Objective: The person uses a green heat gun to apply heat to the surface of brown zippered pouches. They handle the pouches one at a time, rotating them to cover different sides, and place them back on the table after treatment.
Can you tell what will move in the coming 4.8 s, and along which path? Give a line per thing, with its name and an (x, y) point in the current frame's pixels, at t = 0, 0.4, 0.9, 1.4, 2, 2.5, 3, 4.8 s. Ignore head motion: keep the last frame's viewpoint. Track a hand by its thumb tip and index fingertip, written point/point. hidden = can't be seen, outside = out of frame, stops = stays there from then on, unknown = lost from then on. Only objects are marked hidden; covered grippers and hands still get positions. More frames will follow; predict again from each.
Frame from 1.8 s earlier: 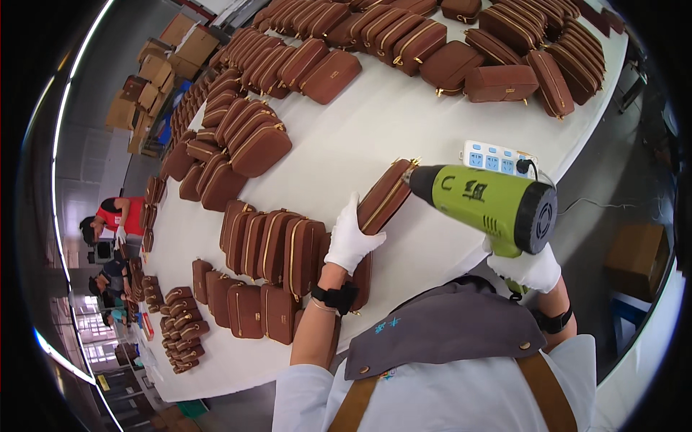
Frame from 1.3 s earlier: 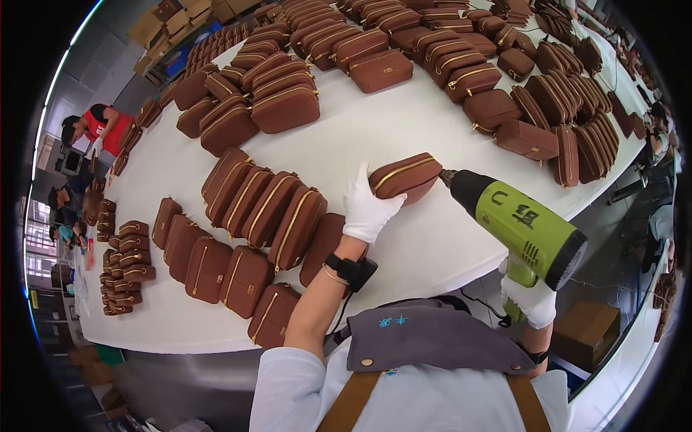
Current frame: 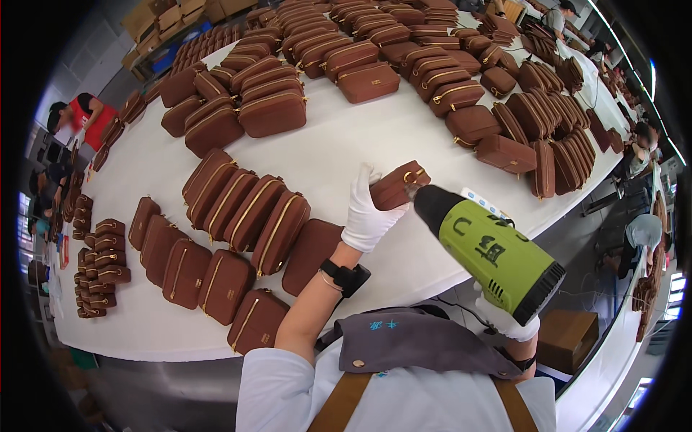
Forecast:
green heat gun: (492, 254) (495, 241) (478, 254) (477, 251) (483, 238) (515, 225) (511, 228) (467, 292)
brown zippered pouch: (399, 186) (365, 205) (377, 208) (383, 209) (386, 209) (414, 191) (391, 191) (392, 219)
left hand: (402, 206)/(366, 163) (351, 234)/(328, 190) (365, 241)/(344, 206) (368, 243)/(351, 208) (377, 243)/(352, 202) (413, 201)/(409, 165) (374, 203)/(374, 169) (382, 256)/(371, 234)
right hand: (481, 303)/(482, 279) (484, 298)/(488, 269) (473, 307)/(477, 284) (475, 300)/(480, 276) (483, 288)/(485, 265) (500, 271)/(506, 247) (495, 283)/(500, 259) (465, 339)/(469, 318)

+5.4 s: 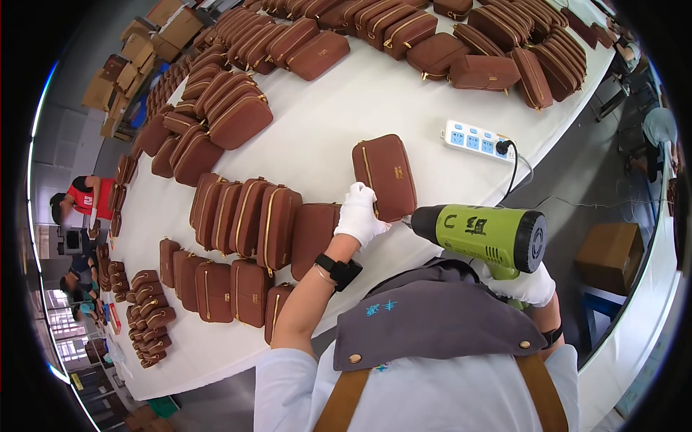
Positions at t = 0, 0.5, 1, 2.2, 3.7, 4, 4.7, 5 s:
green heat gun: (480, 232) (474, 185) (483, 148) (493, 166) (478, 201) (492, 219) (499, 201) (494, 203)
brown zippered pouch: (385, 178) (386, 178) (401, 184) (390, 192) (385, 185) (387, 185) (394, 176) (392, 179)
left hand: (382, 221)/(374, 197) (377, 202)/(364, 184) (403, 148)/(383, 141) (383, 139)/(380, 146) (375, 175)/(361, 164) (368, 178)/(362, 167) (406, 216)/(399, 180) (404, 214)/(397, 181)
right hand: (488, 286)/(487, 262) (483, 244)/(485, 220) (490, 205)/(488, 170) (503, 221)/(499, 188) (489, 260)/(489, 237) (509, 269)/(505, 246) (520, 248)/(514, 225) (517, 247)/(509, 225)

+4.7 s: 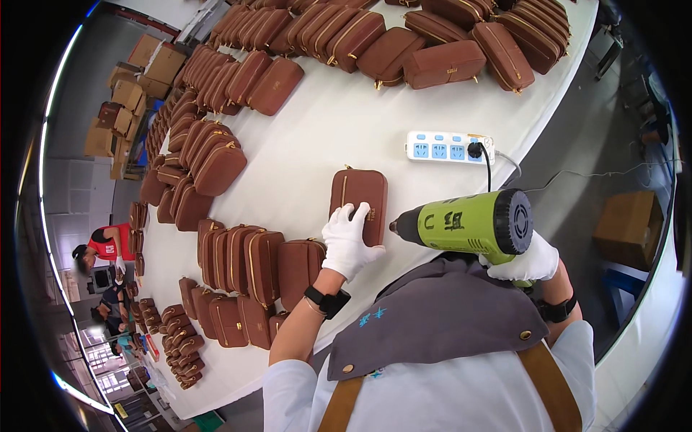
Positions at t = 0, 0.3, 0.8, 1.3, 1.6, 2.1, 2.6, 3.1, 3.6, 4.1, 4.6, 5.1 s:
green heat gun: (464, 224) (459, 226) (456, 224) (441, 229) (450, 201) (471, 181) (468, 197) (460, 218) (471, 197) (480, 186) (427, 179) (426, 182)
brown zippered pouch: (360, 203) (360, 205) (360, 211) (358, 212) (356, 213) (369, 214) (366, 222) (364, 215) (366, 210) (359, 207) (326, 199) (328, 194)
left hand: (379, 240)/(364, 207) (378, 238)/(364, 207) (357, 202)/(352, 201) (352, 255)/(329, 220) (332, 220)/(325, 210) (384, 172)/(371, 175) (367, 173)/(363, 173) (376, 241)/(363, 195) (375, 250)/(366, 197) (373, 189)/(353, 157) (319, 161)/(311, 155) (337, 228)/(298, 185)
right hand: (490, 274)/(484, 248) (486, 274)/(479, 249) (484, 274)/(477, 251) (467, 273)/(460, 245) (476, 253)/(468, 228) (489, 238)/(484, 206) (490, 252)/(482, 226) (487, 269)/(480, 243) (489, 254)/(482, 218) (492, 247)/(488, 208) (450, 249)/(442, 213) (452, 243)/(443, 206)

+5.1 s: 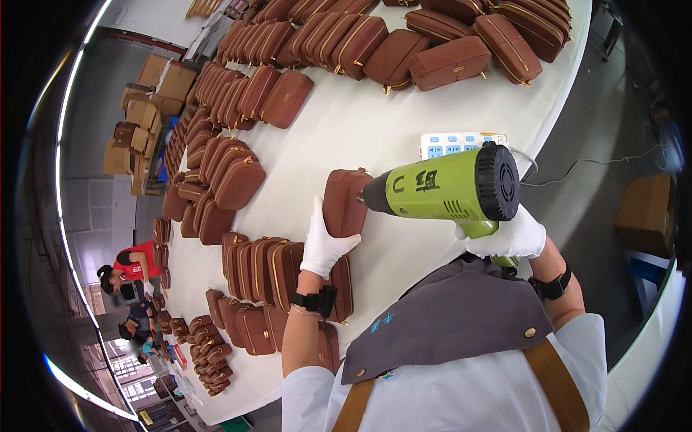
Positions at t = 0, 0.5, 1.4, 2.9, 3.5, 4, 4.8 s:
green heat gun: (439, 187) (461, 158) (458, 166) (448, 232) (454, 197) (514, 113) (460, 150)
brown zippered pouch: (346, 203) (351, 207) (340, 212) (359, 277) (362, 282) stops
brown zippered pouch: (450, 63) (450, 63) (450, 63) (450, 63) (450, 63) (450, 63) (368, 128)
left hand: (358, 235)/(317, 195) (352, 237)/(318, 202) (336, 232)/(319, 213) (361, 303)/(378, 292) (302, 303)/(302, 296) (406, 103)/(379, 78) (372, 167)/(353, 137)
right hand: (468, 247)/(458, 211) (482, 226)/(471, 180) (481, 237)/(469, 188) (482, 267)/(468, 244) (488, 247)/(472, 214) (521, 177)/(518, 153) (477, 208)/(470, 187)

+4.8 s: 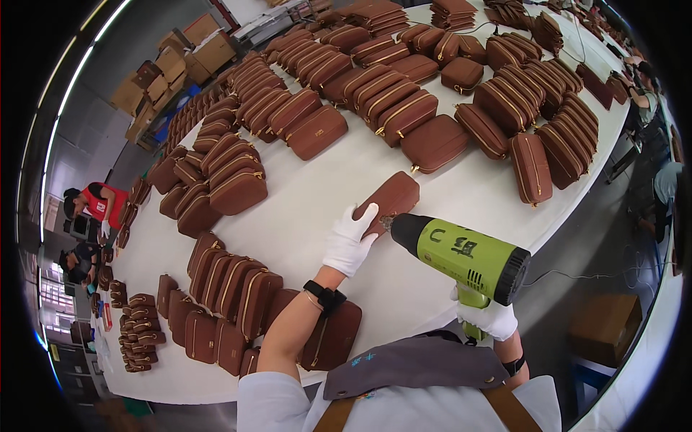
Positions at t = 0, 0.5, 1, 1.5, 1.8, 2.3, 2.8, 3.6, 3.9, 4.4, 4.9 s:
green heat gun: (463, 255) (469, 248) (453, 254) (458, 256) (492, 249) (470, 275) (470, 262) (483, 239) (480, 238) (478, 238) (485, 242)
brown zippered pouch: (388, 202) (388, 207) (389, 206) (387, 203) (383, 198) (393, 194) (377, 212) (386, 217) (388, 215) (384, 222) (382, 224)
left hand: (374, 236)/(369, 203) (372, 235)/(371, 210) (377, 240)/(355, 204) (380, 236)/(359, 217) (389, 218)/(349, 185) (395, 214)/(357, 185) (372, 248)/(341, 214) (407, 195)/(400, 187) (401, 179)/(393, 182) (402, 197)/(401, 190) (404, 204)/(402, 198)
right hand: (460, 307)/(460, 288) (462, 305)/(465, 280) (452, 311)/(454, 287) (456, 312)/(456, 287) (478, 312)/(480, 290) (473, 322)/(471, 304) (467, 317)/(468, 289) (469, 293)/(475, 268) (469, 293)/(475, 266) (466, 293)/(472, 264) (472, 294)/(481, 265)

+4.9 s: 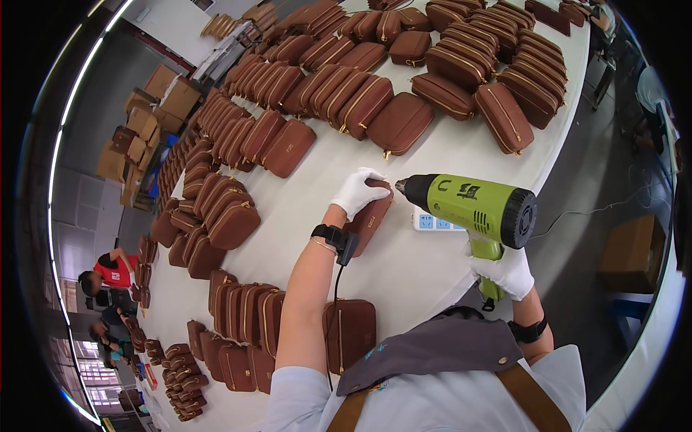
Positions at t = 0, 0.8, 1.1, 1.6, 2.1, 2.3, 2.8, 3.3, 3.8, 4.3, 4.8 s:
green heat gun: (469, 205) (482, 211) (461, 242) (470, 224) (482, 218) (471, 221) (436, 224) (454, 214) (459, 222) (467, 218) (455, 210)
brown zippered pouch: (369, 216) (368, 197) (360, 204) (343, 221) (337, 212) (340, 214) (343, 225) (354, 227) (362, 226) (363, 226) (369, 227)
left hand: (386, 190)/(383, 185) (376, 208)/(351, 163) (362, 231)/(334, 186) (308, 229)/(317, 223) (314, 238)/(317, 225) (330, 246)/(315, 227) (338, 254)/(331, 244) (317, 234)/(318, 239) (341, 229)/(341, 230) (389, 200)/(364, 189) (343, 192)/(344, 201)
right hand: (471, 261)/(472, 229) (480, 269)/(481, 237) (475, 300)/(469, 272) (476, 284)/(475, 247) (487, 280)/(486, 241) (481, 281)/(481, 245) (447, 280)/(443, 259) (463, 268)/(461, 239) (468, 276)/(464, 247) (472, 272)/(471, 242) (465, 266)/(462, 236)

